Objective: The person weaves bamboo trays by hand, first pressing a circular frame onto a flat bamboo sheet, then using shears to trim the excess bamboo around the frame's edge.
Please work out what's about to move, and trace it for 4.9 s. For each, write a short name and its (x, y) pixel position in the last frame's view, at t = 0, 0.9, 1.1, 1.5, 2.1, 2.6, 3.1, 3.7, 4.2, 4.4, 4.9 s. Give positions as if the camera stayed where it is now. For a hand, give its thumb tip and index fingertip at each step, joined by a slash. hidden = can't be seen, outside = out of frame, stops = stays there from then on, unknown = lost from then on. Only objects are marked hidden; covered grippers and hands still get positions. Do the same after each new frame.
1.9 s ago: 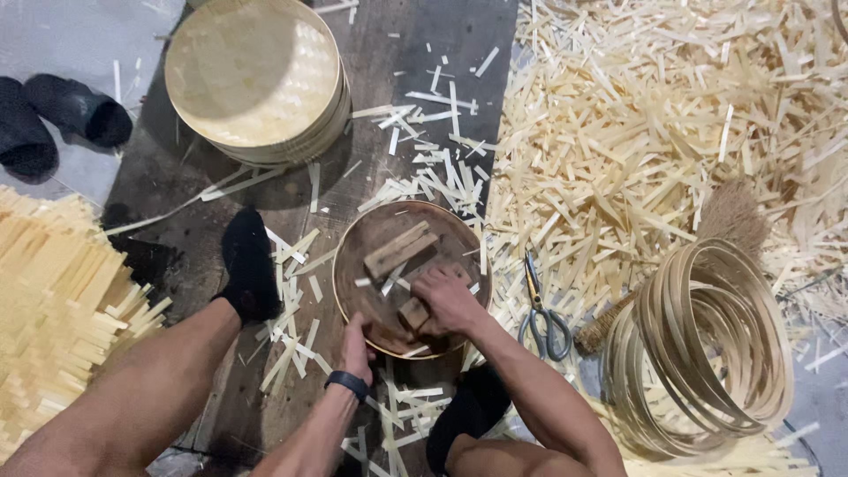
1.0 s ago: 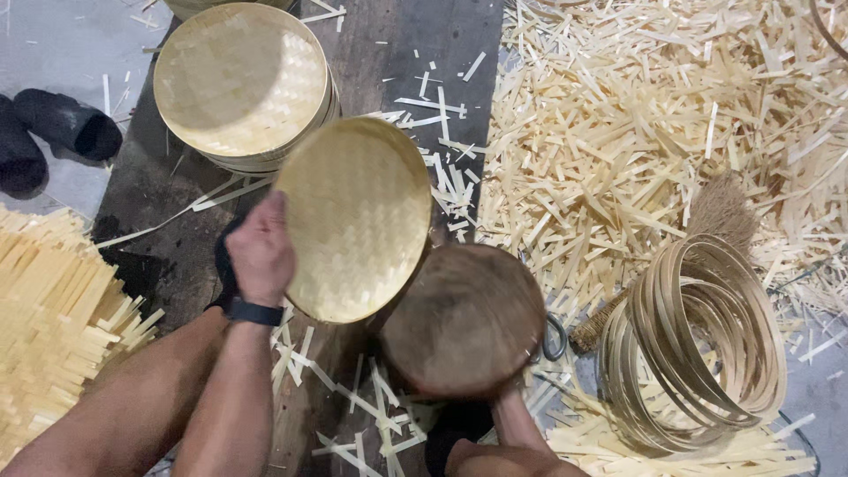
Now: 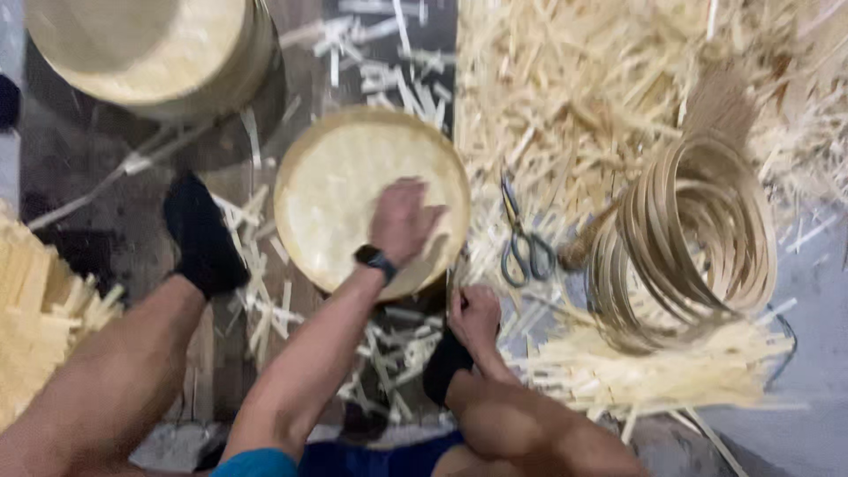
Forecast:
round woven bamboo tray: (372, 203) (377, 199) (378, 192) outside outside outside outside stops
square woven bamboo sheet: (26, 305) (26, 305) (26, 305) (26, 305) (26, 305) (26, 305) (26, 305) outside (55, 191) (152, 100) (386, 217)
left hand: (434, 210)/(417, 186) (302, 280)/(339, 261) (314, 272)/(340, 252) (214, 90)/(228, 75) (198, 77)/(209, 63) (193, 74)/(197, 64) (54, 278)/(17, 261) (14, 366)/(19, 377) unknown
right hand: (454, 291)/(460, 301) (458, 290)/(460, 298) (456, 286)/(461, 295) (457, 281)/(463, 293) (459, 278)/(465, 287) (462, 276)/(468, 285) (459, 280)/(463, 290) (457, 288)/(462, 295) (459, 280)/(465, 289) (469, 281)/(469, 286) (504, 270)/(501, 274)

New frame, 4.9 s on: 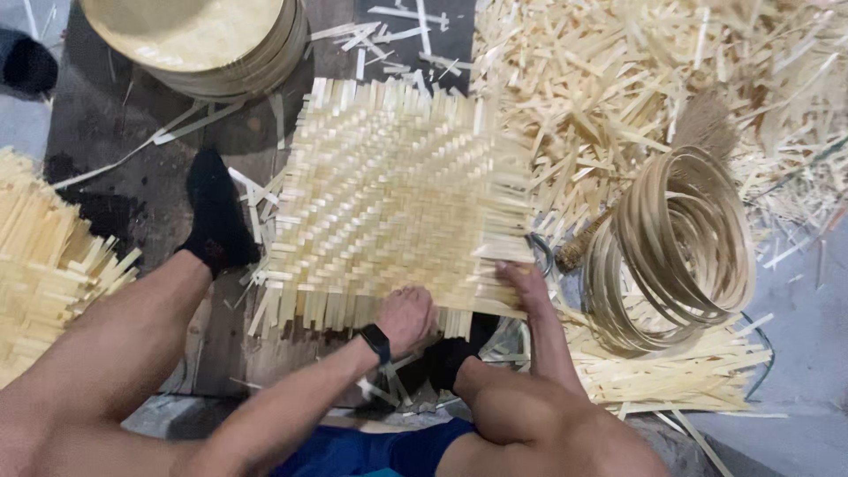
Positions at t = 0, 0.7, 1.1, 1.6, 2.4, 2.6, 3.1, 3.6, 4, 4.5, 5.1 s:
square woven bamboo sheet: (395, 205) (407, 195) (399, 187) (389, 183) (387, 187) (385, 192) (394, 197) (404, 201) (394, 202) (402, 202) (402, 202)
thin bamboo hoop: hidden hidden hidden hidden hidden hidden hidden hidden (712, 219) (472, 243) (445, 132)
left hand: (430, 310)/(421, 298) (367, 231)/(318, 191) (368, 235)/(312, 194) (371, 237)/(318, 193) (385, 277)/(403, 233) (380, 291)/(400, 236) (379, 292)/(400, 239) (389, 295)/(406, 237) (390, 290)/(401, 233) (374, 152)/(377, 164) (270, 89)/(277, 126)
right hand: (504, 266)/(500, 271) (468, 241)/(496, 220) (448, 245)/(485, 218) (442, 244)/(474, 224) (439, 243)/(475, 220) (438, 244)/(472, 221) (403, 186)/(423, 119) (498, 179)/(528, 149) (682, 253)/(691, 250) (593, 297)/(590, 283) (644, 90)/(606, 131)

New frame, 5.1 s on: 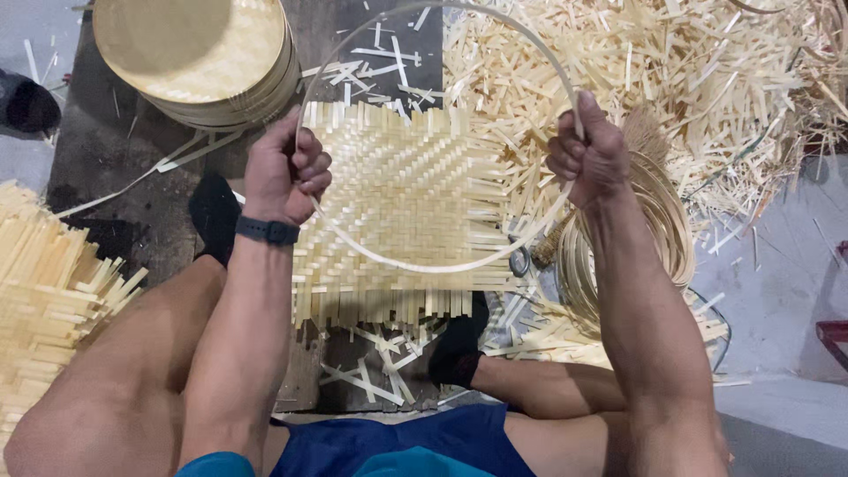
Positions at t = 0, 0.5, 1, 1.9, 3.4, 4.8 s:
thin bamboo hoop: (439, 136) (434, 220) (407, 215) (399, 174) (387, 210) (392, 218)
left hand: (288, 109)/(296, 139) (337, 123)/(345, 146) (318, 119)/(311, 154) (274, 167)/(292, 173) (312, 222)/(303, 212) (315, 225)/(308, 218)
right hand: (591, 94)/(566, 129) (550, 138)/(536, 172) (520, 144)/(519, 175) (496, 185)/(497, 178) (462, 217)/(466, 211) (470, 223)/(473, 218)

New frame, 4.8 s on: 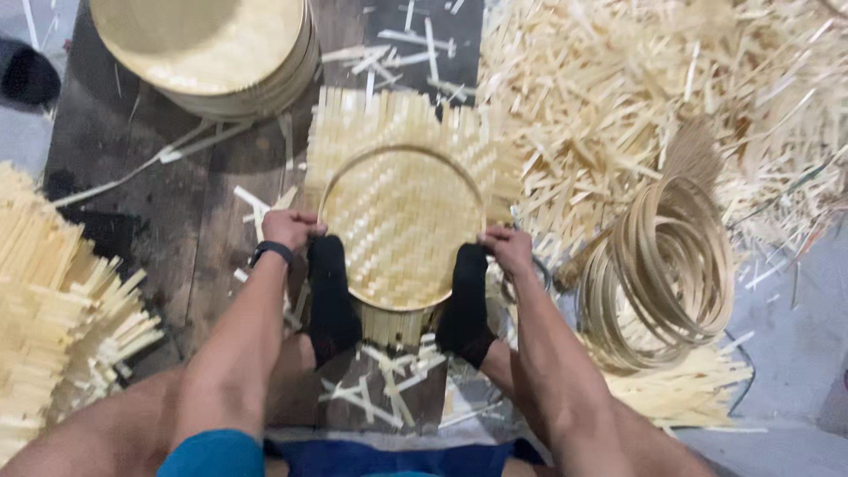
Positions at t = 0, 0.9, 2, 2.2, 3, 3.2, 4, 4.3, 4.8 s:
square woven bamboo sheet: (404, 219) (404, 219) (399, 239) (403, 238) (393, 230) (390, 230) (394, 232) (397, 235) (400, 209)
thin bamboo hoop: (401, 227) (405, 242) (400, 247) (402, 245) (399, 238) (399, 236) (403, 237) (405, 240) (402, 210)
left hand: (322, 230)/(315, 221) (403, 156)/(405, 151) (409, 160)/(385, 171) (412, 158)/(391, 171) (352, 172)/(349, 170) (347, 170)/(345, 180) (327, 188)/(331, 210) (330, 189)/(336, 211) (347, 190)/(338, 186)
right hand: (483, 237)/(487, 231) (402, 214)/(408, 193) (467, 192)/(464, 203) (468, 196)/(465, 206) (360, 152)/(369, 166) (354, 153)/(365, 159) (340, 165)/(356, 174) (346, 168)/(359, 174) (540, 215)/(550, 212)

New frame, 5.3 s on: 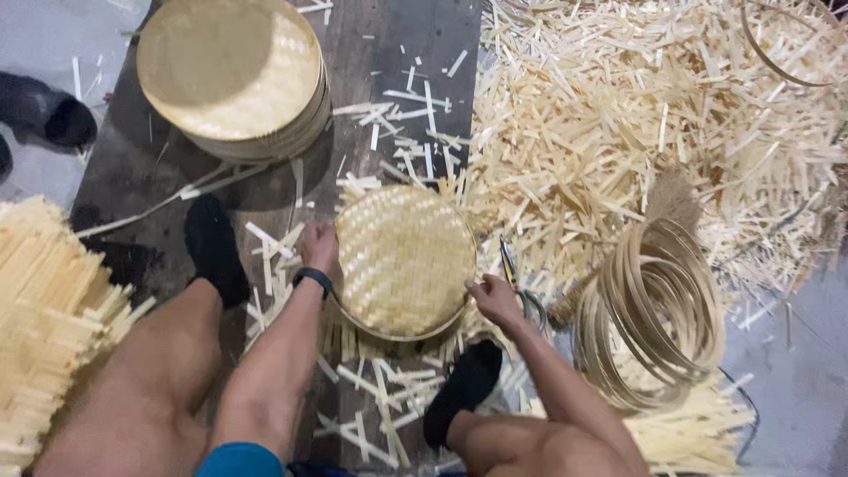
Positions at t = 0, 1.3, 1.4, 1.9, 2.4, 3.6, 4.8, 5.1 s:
square woven bamboo sheet: (404, 262) (422, 250) stops
bunch of long bamboo strips: hidden hidden hidden hidden (516, 289) (439, 240) (674, 331) (672, 339)
left hand: (329, 219)/(319, 220) (412, 272)/(381, 231) (439, 296)/(405, 242) (439, 303)/(411, 260) (437, 313)/(424, 258) (434, 314)/(430, 269) (434, 294)/(433, 275) (434, 293)/(433, 274)
right hand: (468, 285)/(479, 287) (564, 230)/(555, 228) (552, 218)/(548, 217) (531, 202)/(525, 196) (520, 292)/(524, 293) (496, 308)/(504, 307) (670, 333)/(663, 324) (634, 329)/(631, 321)

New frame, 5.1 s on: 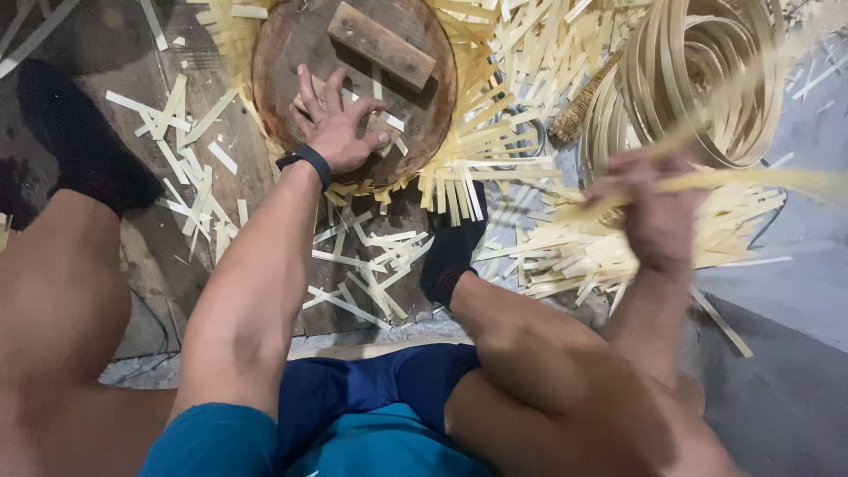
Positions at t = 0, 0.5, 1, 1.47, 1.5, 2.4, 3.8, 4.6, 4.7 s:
round wooden mold: (354, 80) (360, 83) (351, 78) (351, 78) (351, 78) (349, 97) (356, 99) (361, 112) (360, 115)
square woven bamboo sheet: (364, 83) (364, 83) (364, 83) (364, 83) (364, 83) (343, 91) (355, 120) (352, 139) (351, 142)
metal shears: (525, 130) (525, 130) (525, 130) (525, 130) (525, 130) (525, 130) (484, 129) (468, 105) (482, 122)
bunch of long bamboo strips: (709, 175) (395, 149) (715, 165) (660, 67) (673, 60) (687, 229) hidden hidden hidden
single long bamboo strip: hidden hidden hidden (91, 90) (46, 39) hidden hidden hidden hidden
left hand: (389, 144)/(385, 116) (389, 141)/(381, 109) (303, 179)/(235, 151) (134, 138)/(129, 130) (155, 123)/(154, 115) (358, 134)/(278, 130) (387, 163)/(388, 97) (377, 173)/(398, 121) (371, 177)/(397, 127)
right hand: (654, 165)/(652, 153) (503, 189)/(499, 179) (719, 135)/(732, 126) (584, 117)/(582, 111) (574, 120)/(570, 114) (627, 232)/(668, 239) (492, 155)/(498, 155) (484, 136)/(504, 130) (488, 139)/(501, 137)

